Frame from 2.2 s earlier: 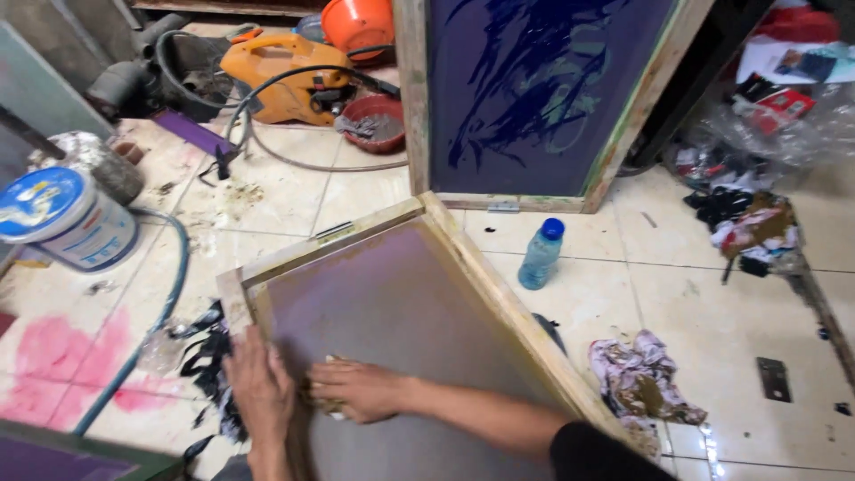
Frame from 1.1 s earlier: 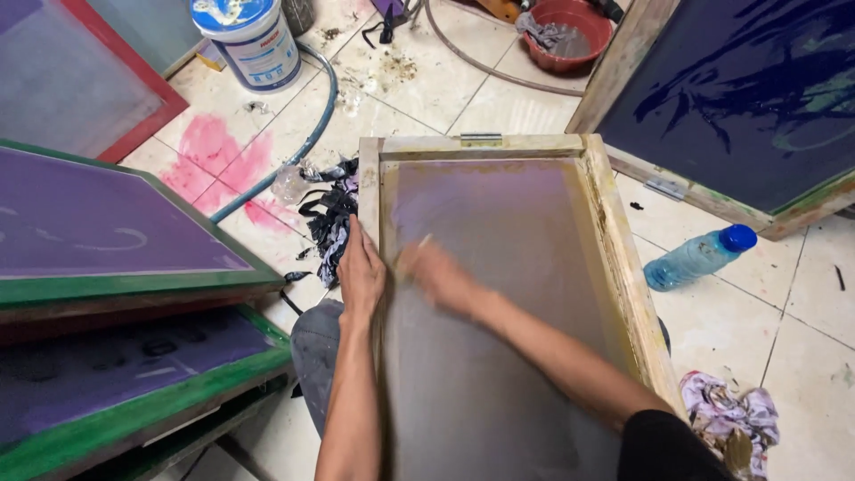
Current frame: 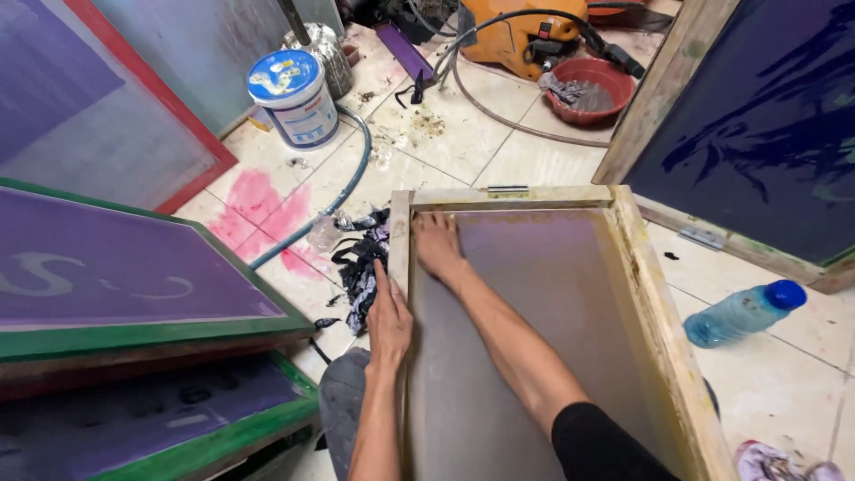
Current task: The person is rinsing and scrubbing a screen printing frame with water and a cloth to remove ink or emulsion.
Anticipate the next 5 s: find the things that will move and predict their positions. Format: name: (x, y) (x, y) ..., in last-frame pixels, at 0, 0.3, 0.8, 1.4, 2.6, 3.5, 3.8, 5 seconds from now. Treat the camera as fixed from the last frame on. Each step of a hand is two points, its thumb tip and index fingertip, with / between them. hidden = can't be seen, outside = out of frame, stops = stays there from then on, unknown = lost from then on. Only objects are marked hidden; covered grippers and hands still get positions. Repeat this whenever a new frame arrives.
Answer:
wooden screen printing frame with grey-purple mesh: (534, 374) (536, 373) (525, 391) (531, 389) (527, 378) (541, 385) (532, 383) (505, 367)
ochre-stained crumpled rag: (430, 222) (440, 284) (518, 246) (479, 400) (512, 365) (512, 365) (532, 342) (488, 351)
left hand: (391, 293)/(376, 261) (400, 288)/(380, 260) (408, 300)/(384, 266) (410, 303)/(385, 261) (401, 292)/(386, 263) (403, 293)/(389, 265) (404, 294)/(392, 266) (484, 320)/(485, 294)
right hand: (416, 235)/(413, 225) (426, 306)/(419, 292) (507, 258)/(509, 250) (482, 417)/(471, 420) (517, 338)/(515, 328) (522, 406)/(505, 381) (498, 387)/(497, 384) (357, 295)/(358, 295)

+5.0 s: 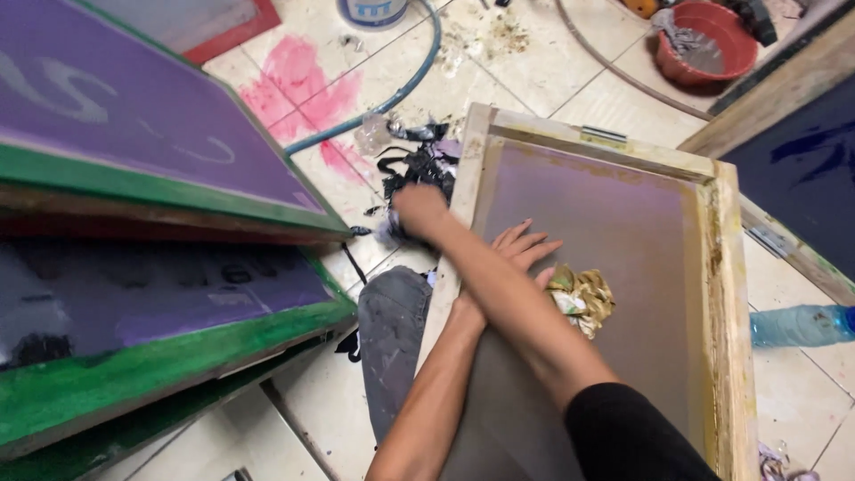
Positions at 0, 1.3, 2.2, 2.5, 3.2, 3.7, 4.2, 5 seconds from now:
grey rag with pink stains: (398, 224) (387, 193) (366, 217) (384, 213) (422, 98) (489, 196) (474, 224) (370, 225)
left hand: (551, 273)/(559, 246) (551, 290)/(561, 263) (543, 265)/(548, 238) (545, 276)/(552, 248) (500, 219)/(487, 180) (414, 209)/(462, 173) (488, 220)/(481, 196) (359, 209)/(321, 209)
right hand: (406, 211)/(407, 211) (403, 210)/(403, 203) (386, 239)/(370, 232) (396, 247)/(398, 248) (442, 54)/(430, 40) (517, 166)/(489, 157) (555, 270)/(558, 221) (470, 240)/(465, 209)

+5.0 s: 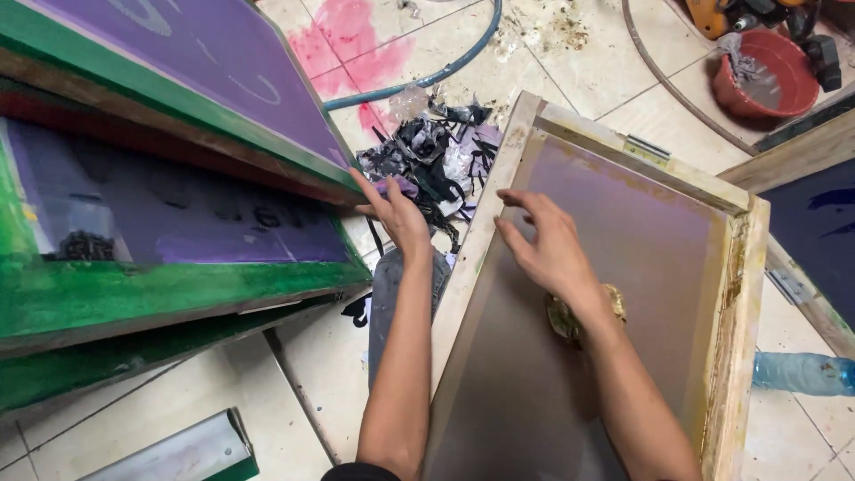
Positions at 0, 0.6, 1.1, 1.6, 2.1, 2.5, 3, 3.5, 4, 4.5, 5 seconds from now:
wooden screen printing frame with grey-purple mesh: (581, 321) (581, 321) (581, 321) (596, 374) (582, 359) (583, 354) (591, 352) (585, 349) (672, 390) stops
black ragged cloth: hidden hidden hidden hidden hidden hidden hidden (747, 265) outside outside outside
long black fabric strip: hidden hidden hidden hidden hidden hidden hidden (621, 154) (655, 276) (803, 380) (803, 380)
left hand: (389, 176)/(351, 169) (375, 211)/(343, 207) (383, 201)/(347, 198) (425, 217)/(428, 194) (422, 211)/(430, 184) (385, 289)/(394, 271) (389, 241)/(392, 234) (651, 193)/(625, 184) (715, 260)/(702, 264) (758, 314)/(777, 244) (524, 162)/(502, 136)
right hand: (498, 224)/(499, 193) (384, 213)/(395, 217) (399, 222)/(407, 224) (738, 330)/(759, 334) (755, 396)/(729, 397) (745, 395)/(729, 385) (749, 396)/(732, 386) (733, 393)/(715, 388) (740, 388)/(776, 375) (811, 445)/(794, 385) outside/(667, 416)

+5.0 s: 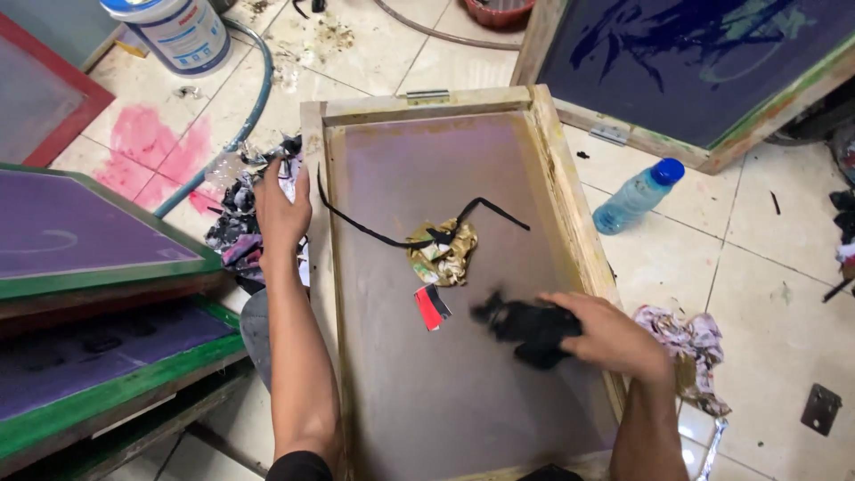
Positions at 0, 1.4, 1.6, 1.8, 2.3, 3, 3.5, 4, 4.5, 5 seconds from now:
wooden screen printing frame with grey-purple mesh: (461, 281) (457, 290) (461, 283) (448, 273) (448, 277) (446, 295) (442, 297) (432, 275) (441, 280) (438, 288)
long black fabric strip: (430, 239) (430, 239) (431, 238) (486, 200) (640, 292) (675, 325) stops
small red and black label: (432, 307) hidden hidden hidden hidden hidden (418, 211) (763, 278) (736, 351) (736, 351)
left hand: (305, 173)/(280, 161) (294, 200)/(294, 198) (281, 208)/(289, 204) (273, 210)/(287, 208) (283, 208)/(290, 210) (341, 215)/(314, 183) (386, 226)/(377, 189) (374, 221)/(367, 191) (374, 224)/(374, 195) (369, 224)/(374, 196)
right hand: (559, 354)/(538, 302) (391, 268)/(397, 230) (387, 249)/(389, 247) (549, 187)/(541, 180) (731, 274)/(708, 273) (717, 281)/(692, 273) (433, 212)/(420, 189) (724, 240)/(711, 197) (521, 365)/(488, 301) (439, 349)/(422, 318)

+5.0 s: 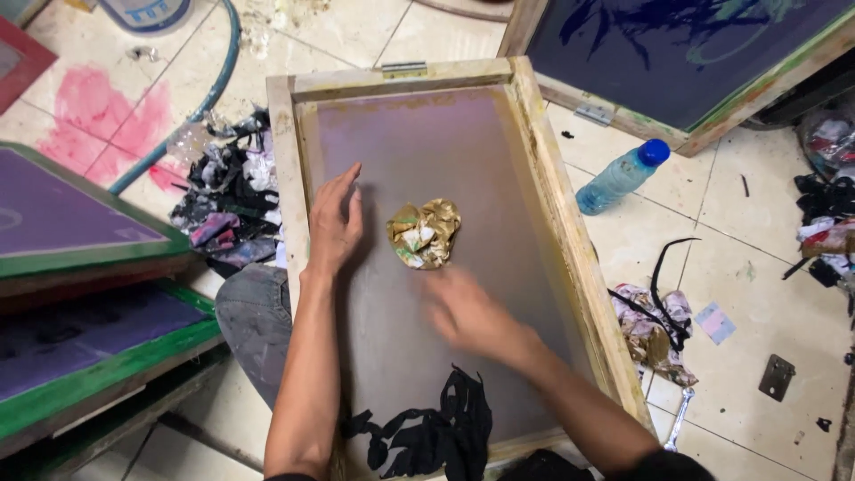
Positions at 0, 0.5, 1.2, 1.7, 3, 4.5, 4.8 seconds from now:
wooden screen printing frame with grey-purple mesh: (434, 257) (428, 243) (434, 252) (439, 257) (437, 253) (445, 270) (448, 279)
ochre-stained crumpled rag: (423, 234) (532, 350) (548, 361) stops
black ragged cloth: (434, 428) (434, 428) (430, 417) (486, 212) (454, 279) stops
plastic water bottle with blue cap: (620, 178) (620, 178) (620, 178) (620, 178) (620, 178) (609, 123) (537, 76)
left hand: (354, 194)/(359, 164) (330, 187)/(334, 162) (284, 190)/(274, 164) (295, 193)/(264, 171) (308, 192)/(288, 170) (324, 195)/(303, 160) (323, 197)/(300, 164)
right hand: (428, 322)/(410, 290) (531, 394)/(527, 344) (458, 420)/(450, 414) (489, 212)/(484, 188) (460, 291)/(462, 266) (587, 140)/(632, 117) (530, 105)/(527, 51)

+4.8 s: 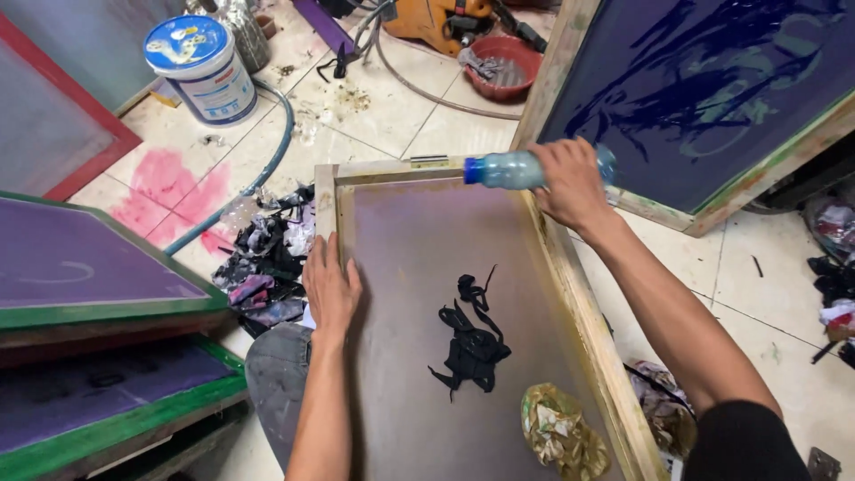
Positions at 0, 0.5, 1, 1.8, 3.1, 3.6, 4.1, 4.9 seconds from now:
wooden screen printing frame with grey-purple mesh: (461, 345) (464, 361) (462, 349) (461, 350) (465, 333) (460, 333) (457, 322) (464, 340)
black ragged cloth: (472, 347) (472, 347) (472, 347) (472, 347) (472, 347) (521, 265) (488, 223) (477, 227)
plastic water bottle with blue cap: (541, 168) (522, 151) (425, 159) (560, 230) (641, 277) stops
left hand: (351, 264)/(335, 235) (360, 261)/(354, 240) (328, 259)/(321, 232) (329, 262)/(330, 234) (329, 260)/(302, 243) (320, 261)/(313, 243) (339, 263)/(326, 240) (351, 266)/(331, 239)
right hand: (536, 191)/(531, 149) (508, 154)/(503, 152) (405, 162)/(407, 164) (554, 250)/(551, 211) (490, 372)/(479, 342) (499, 285)/(499, 271) (486, 248)/(485, 206) (475, 245)/(478, 226)

